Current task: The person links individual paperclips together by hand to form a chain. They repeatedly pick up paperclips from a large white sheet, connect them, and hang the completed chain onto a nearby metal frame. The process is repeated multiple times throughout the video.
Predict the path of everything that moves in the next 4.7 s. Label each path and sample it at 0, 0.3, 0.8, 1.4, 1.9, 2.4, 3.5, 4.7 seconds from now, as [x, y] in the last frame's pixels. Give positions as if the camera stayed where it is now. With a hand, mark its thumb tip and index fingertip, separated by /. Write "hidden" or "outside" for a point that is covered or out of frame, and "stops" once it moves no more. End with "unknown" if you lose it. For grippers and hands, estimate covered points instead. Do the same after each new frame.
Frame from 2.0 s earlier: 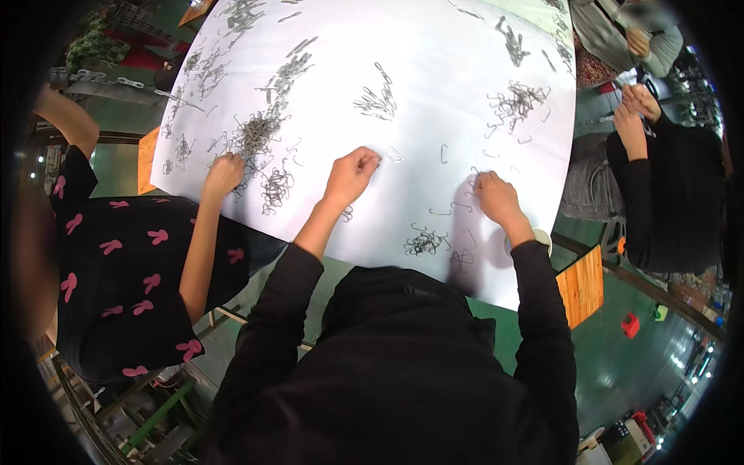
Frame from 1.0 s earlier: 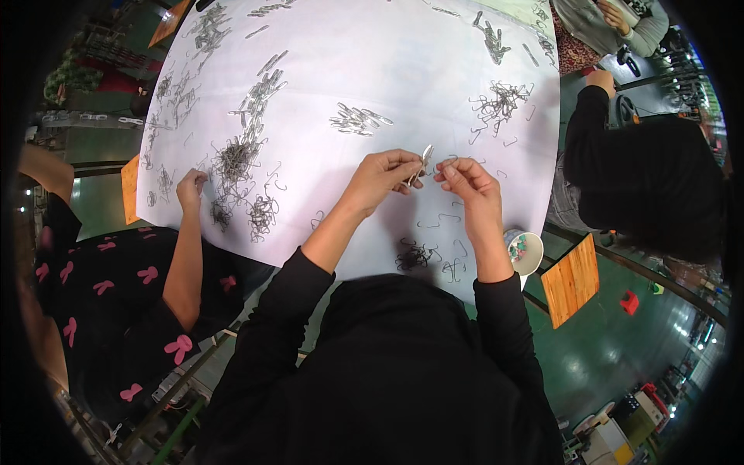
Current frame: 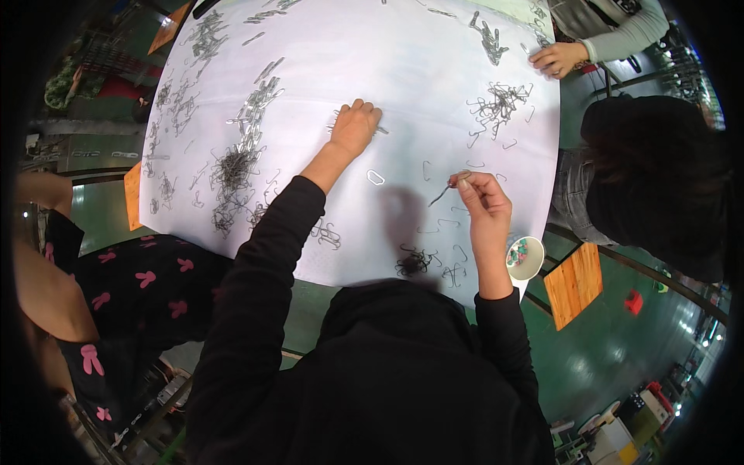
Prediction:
chain of metal clips and hooks: [443, 193] [428, 191] [426, 169] [374, 167] [393, 185] [414, 193] [434, 193] [448, 200]
flat oblong metal clip: hidden [416, 138] [423, 150] [364, 145] [393, 172] [414, 187] hidden hidden
left hand: [372, 127]/[372, 121] [416, 141]/[416, 134] [427, 167]/[421, 154] [367, 157]/[359, 149] [393, 181]/[390, 172] [410, 199]/[408, 190] [362, 134]/[364, 128] [462, 171]/[450, 163]
right hand: [461, 183]/[459, 181] [437, 187]/[439, 185] [431, 194]/[435, 190] [484, 188]/[486, 187] [476, 183]/[477, 184] [460, 188]/[461, 185] [455, 192]/[459, 189] [456, 193]/[463, 190]

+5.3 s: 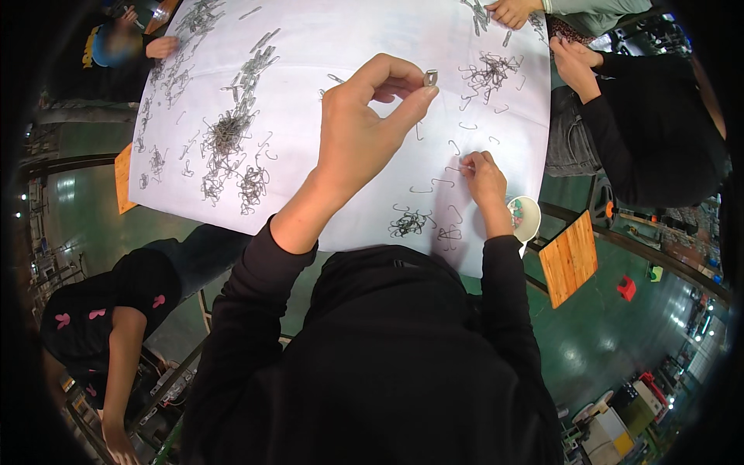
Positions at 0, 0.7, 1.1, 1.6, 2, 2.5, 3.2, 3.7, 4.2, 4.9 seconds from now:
chain of metal clips and hooks: [429, 86] [422, 126] [435, 106] [439, 111] [447, 93] [430, 109] [443, 106] [432, 116] [432, 127] [401, 107]
flat oblong metal clip: [430, 79] [430, 94] [437, 101] [440, 108] [444, 95] [448, 102] [455, 100] hidden hidden hidden
flat oblong metal clip: hidden hidden hidden hidden hidden hidden [372, 45] [492, 17] [500, 19] [422, 46]
bent wire hook: hidden hidden [469, 121] [464, 104] [463, 81] [488, 94] [493, 93] [463, 86] hidden hidden
left hand: [430, 94]/[420, 85] [428, 107]/[417, 101] [433, 115]/[427, 104] [433, 120]/[428, 108] [450, 105]/[447, 90] [394, 75]/[389, 63] [367, 51]/[363, 49] [484, 41]/[469, 34] [475, 58]/[465, 42] [418, 20]/[406, 9]
right hand: [464, 171]/[466, 167] [472, 165]/[472, 164] [506, 128]/[501, 92] [507, 89]/[496, 54] [481, 69]/[487, 42] [481, 103]/[486, 95] [482, 103]/[486, 93] [462, 99]/[467, 91] [446, 151]/[447, 151] [457, 177]/[461, 175]

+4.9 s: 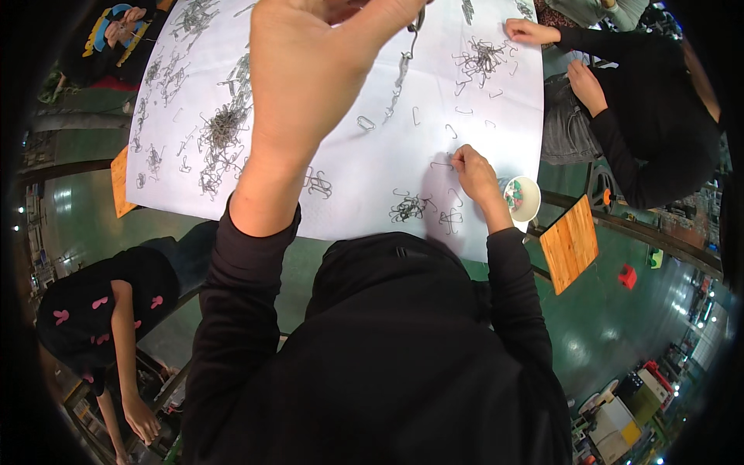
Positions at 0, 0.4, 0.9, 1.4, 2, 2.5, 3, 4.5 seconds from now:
chain of metal clips and hooks: [401, 72] [410, 76] [415, 73] [410, 72] [399, 62] outside outside outside
flat oblong metal clip: [418, 16] [422, 26] [422, 26] [417, 24] outside outside outside outside
bent wire hook: hidden hidden hidden hidden [473, 17] outside hidden hidden
left hand: outside outside outside outside outside outside [338, 92]/[338, 90] unknown
right hand: [455, 161]/[459, 160] [460, 167]/[463, 166] [445, 166]/[448, 165] [450, 169]/[450, 168] [492, 34]/[474, 23] outside unknown

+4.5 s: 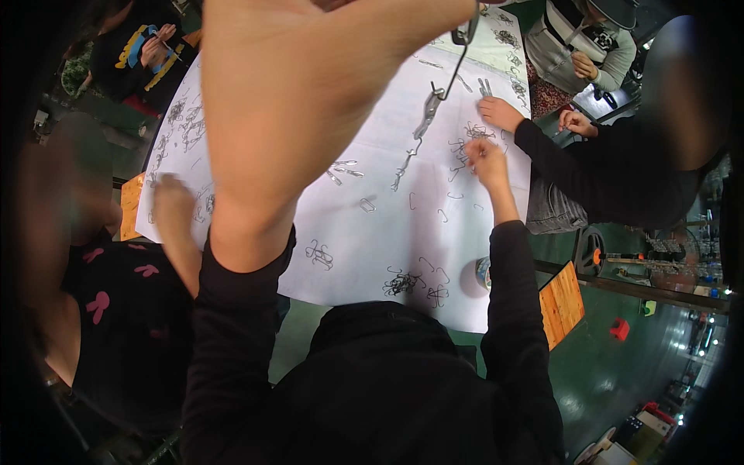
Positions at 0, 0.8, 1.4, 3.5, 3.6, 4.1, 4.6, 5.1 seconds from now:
chain of metal clips and hooks: [428, 114] [409, 123] [398, 163] hidden hidden hidden outside [302, 445]
flat oblong metal clip: [428, 114] [417, 128] hidden hidden hidden hidden hidden hidden
flat oblong metal clip: [467, 26] outside outside hidden hidden hidden hidden hidden
bent wire hook: [456, 70] [438, 85] hidden hidden hidden hidden hidden hidden
bent wire hook: hidden hidden hidden hidden hidden hidden [402, 262] outside
left hand: [435, 29]/outside [427, 3]/outside [455, 15]/outside unknown

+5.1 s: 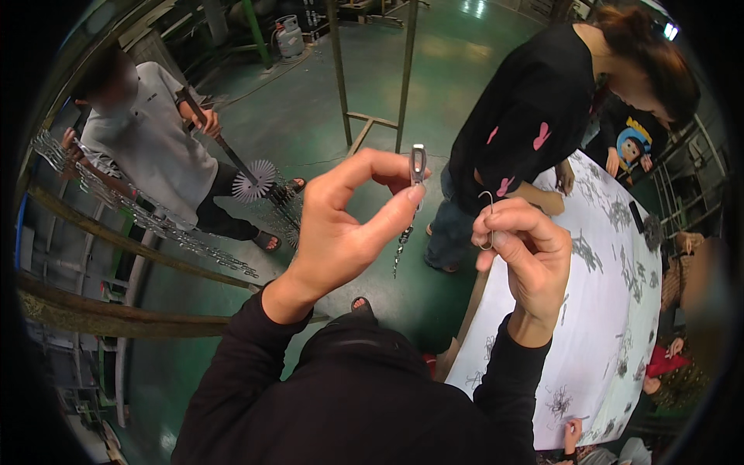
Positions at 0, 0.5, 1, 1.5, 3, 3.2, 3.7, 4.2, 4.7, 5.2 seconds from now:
chain of metal clips and hooks: [407, 230] [399, 165] [330, 151] [229, 122] [138, 127] [159, 165] hidden hidden hidden hidden
bent wire hook: [487, 219] [370, 129] [280, 106] [190, 76] hidden hidden hidden hidden hidden hidden
left hand: [415, 193]/[415, 175] [357, 162]/[353, 149] [291, 146]/[284, 135] [242, 178]/[231, 160] [250, 268]/[244, 260] [283, 239]/[279, 227] [377, 206]/[386, 198] [491, 266]/[492, 273] [540, 324]/[538, 328] [573, 328]/[571, 332]
right hand: [493, 235]/[488, 223] [375, 122]/[370, 120] [284, 108]/[278, 102] [189, 68]/[183, 72] [96, 40]/[95, 39] [117, 39]/[114, 32] [336, 211]/[335, 210] [437, 255]/[436, 253] [524, 336]/[527, 333] [548, 391]/[556, 396]

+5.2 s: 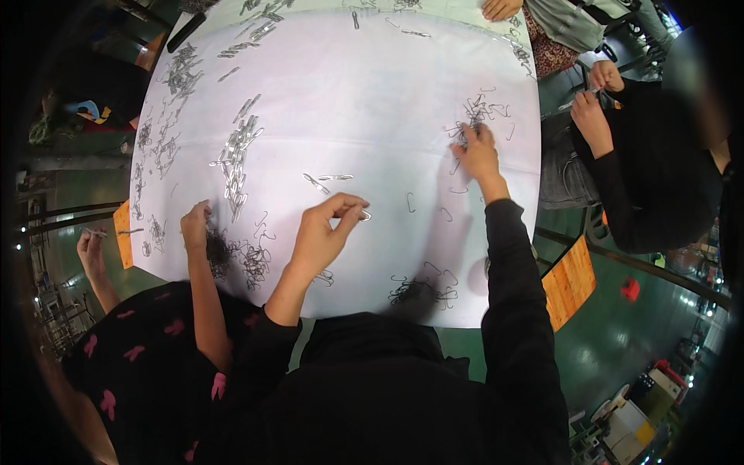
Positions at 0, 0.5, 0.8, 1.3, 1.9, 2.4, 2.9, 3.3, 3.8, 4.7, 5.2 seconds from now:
tangled bunch of wire hooks: [474, 122] [435, 172] stops
bent wire hook: hidden hidden hidden [468, 159] [428, 209] [429, 225] [431, 212] [431, 209] [430, 210] [406, 233] [435, 208]
left hand: [357, 210]/[363, 207] [322, 189]/[328, 186] [324, 220]/[329, 217] [342, 219]/[346, 214] [419, 212]/[424, 214] [403, 230]/[401, 217] [373, 229]/[375, 220] [371, 230]/[378, 223] [372, 230]/[378, 224] [400, 233]/[409, 238] [357, 240]/[359, 234]
right hand: [453, 147]/[460, 127] [489, 162]/[488, 158] [482, 152]/[485, 150] [471, 160]/[475, 156] [445, 201]/[438, 198] [433, 233]/[433, 229] [436, 222]/[435, 214] [434, 223]/[433, 210] [436, 227]/[432, 209] [411, 238]/[410, 224] [440, 211]/[441, 207]

